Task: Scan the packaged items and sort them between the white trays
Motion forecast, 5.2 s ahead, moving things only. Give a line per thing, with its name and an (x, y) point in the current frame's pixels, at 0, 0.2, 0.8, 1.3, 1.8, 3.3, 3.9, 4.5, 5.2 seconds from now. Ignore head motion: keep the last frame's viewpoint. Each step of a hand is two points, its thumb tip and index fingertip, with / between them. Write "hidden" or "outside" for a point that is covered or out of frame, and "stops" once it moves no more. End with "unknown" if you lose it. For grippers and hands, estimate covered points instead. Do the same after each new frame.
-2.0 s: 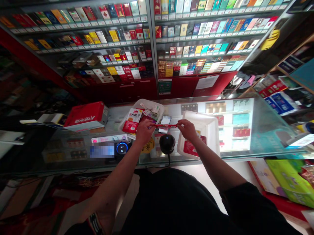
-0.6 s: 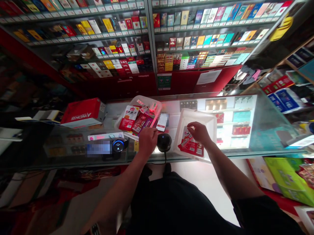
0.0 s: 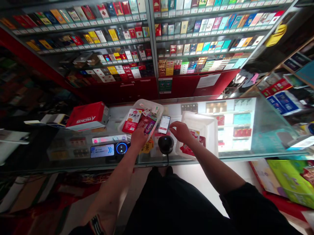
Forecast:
slim purple snack packet: (149, 127) (149, 127) (137, 124) (130, 120) (137, 136) (160, 124) (158, 127) (173, 126) (191, 138)
left hand: (147, 134)/(146, 131) (145, 133)/(145, 130) (140, 131)/(141, 125) (141, 129)/(140, 124) (137, 124)/(137, 126) (151, 122)/(152, 121) (147, 126)/(148, 126) (162, 126)/(162, 128) (184, 140)/(184, 142)
right hand: (171, 128)/(169, 129) (165, 129)/(164, 130) (152, 128)/(150, 129) (143, 134)/(142, 134) (154, 138)/(152, 139) (173, 125)/(172, 126) (169, 127)/(167, 127) (186, 126)/(183, 125) (201, 132)/(198, 131)

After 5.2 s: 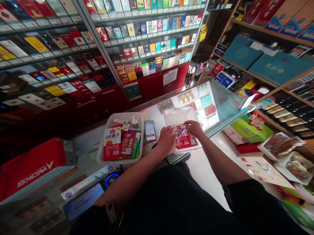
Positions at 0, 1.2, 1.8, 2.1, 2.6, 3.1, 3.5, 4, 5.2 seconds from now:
slim purple snack packet: (181, 134) (172, 134) stops
white and green snack packet: (135, 121) (135, 121) (135, 121) (135, 120) (135, 113) (140, 114) (146, 116) (153, 123) (156, 129)
left hand: (177, 139)/(178, 140) (130, 128)/(131, 124) (131, 130)/(132, 124) (130, 130)/(131, 124) (130, 129)/(130, 124) (132, 129)/(134, 120) (142, 131)/(139, 122) (151, 137)/(146, 127) (155, 143)/(152, 132)
right hand: (186, 124)/(183, 124) (144, 122)/(144, 122) (135, 125)/(136, 116) (135, 124)/(135, 117) (135, 118)/(133, 109) (145, 117)/(143, 107) (150, 121)/(151, 108) (158, 128)/(159, 116) (162, 131)/(163, 123)

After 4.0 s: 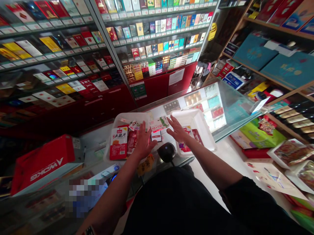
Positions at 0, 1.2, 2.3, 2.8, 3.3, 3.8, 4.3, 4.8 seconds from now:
white and green snack packet: (159, 124) (163, 130) (178, 118) (178, 121) (178, 120) stops
left hand: (158, 139)/(153, 128) (162, 144)/(158, 134) (184, 124)/(179, 113) (184, 125)/(179, 116) (174, 128)/(169, 119) (146, 132)/(142, 124) (136, 130)/(133, 124) (132, 128)/(130, 127)
right hand: (165, 129)/(166, 118) (169, 133)/(169, 124) unknown

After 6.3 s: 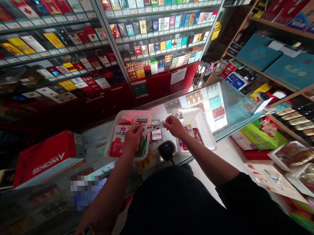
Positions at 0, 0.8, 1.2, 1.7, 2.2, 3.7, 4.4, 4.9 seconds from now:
slim clear and white snack packet: (154, 127) (160, 130) (159, 136) (160, 139) (163, 135) (191, 143) stops
left hand: (144, 127)/(142, 127) (151, 134)/(151, 134) (147, 140)/(147, 140) (145, 144)/(146, 144) (151, 139)/(152, 138) (168, 142)/(168, 140) (117, 150)/(113, 147) (117, 148)/(113, 147)
right hand: (164, 124)/(165, 124) (171, 127)/(172, 129) (168, 131)/(167, 132) (166, 135)/(163, 136) (173, 131)/(171, 132) (182, 128)/(180, 129) (138, 144)/(138, 144) (129, 144)/(128, 147)

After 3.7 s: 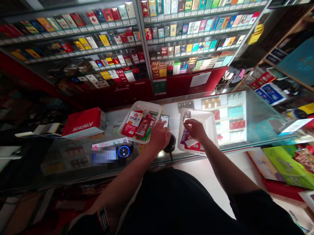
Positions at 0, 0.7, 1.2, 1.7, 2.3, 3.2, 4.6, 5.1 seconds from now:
large red and white snack pouch: (132, 123) (132, 123) (133, 124) (132, 122) (148, 117) (166, 118) (195, 137) (192, 137)
left hand: (169, 133)/(170, 131) (127, 130)/(125, 127) (128, 129)/(126, 128) (125, 123)/(125, 126) unknown
right hand: (185, 125)/(184, 125) (144, 129)/(144, 129) (138, 128)/(136, 130) (135, 124)/(136, 127) (156, 118)/(154, 120) (173, 118)/(173, 122) (198, 136)/(199, 139) (197, 136)/(197, 138)

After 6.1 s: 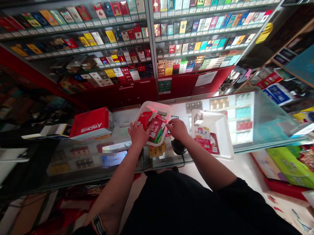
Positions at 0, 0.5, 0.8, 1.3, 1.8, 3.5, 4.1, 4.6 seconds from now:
flat red snack pouch: (144, 119) (144, 119) (144, 120) (143, 117) (148, 119) (173, 122) (176, 123) (189, 122)
left hand: (148, 129)/(144, 125) (143, 130)/(138, 125) (142, 130)/(138, 125) (137, 123)/(136, 123) (143, 117)/(144, 118) (169, 126)/(169, 124) (172, 126)/(173, 125) (184, 124)/(185, 125)
right hand: (167, 124)/(168, 125) (146, 122)/(150, 124) (145, 120)/(149, 121) (147, 118)/(147, 121) (154, 120)/(155, 123) (186, 125)/(184, 126) (190, 126)/(187, 128) (203, 128)/(199, 128)

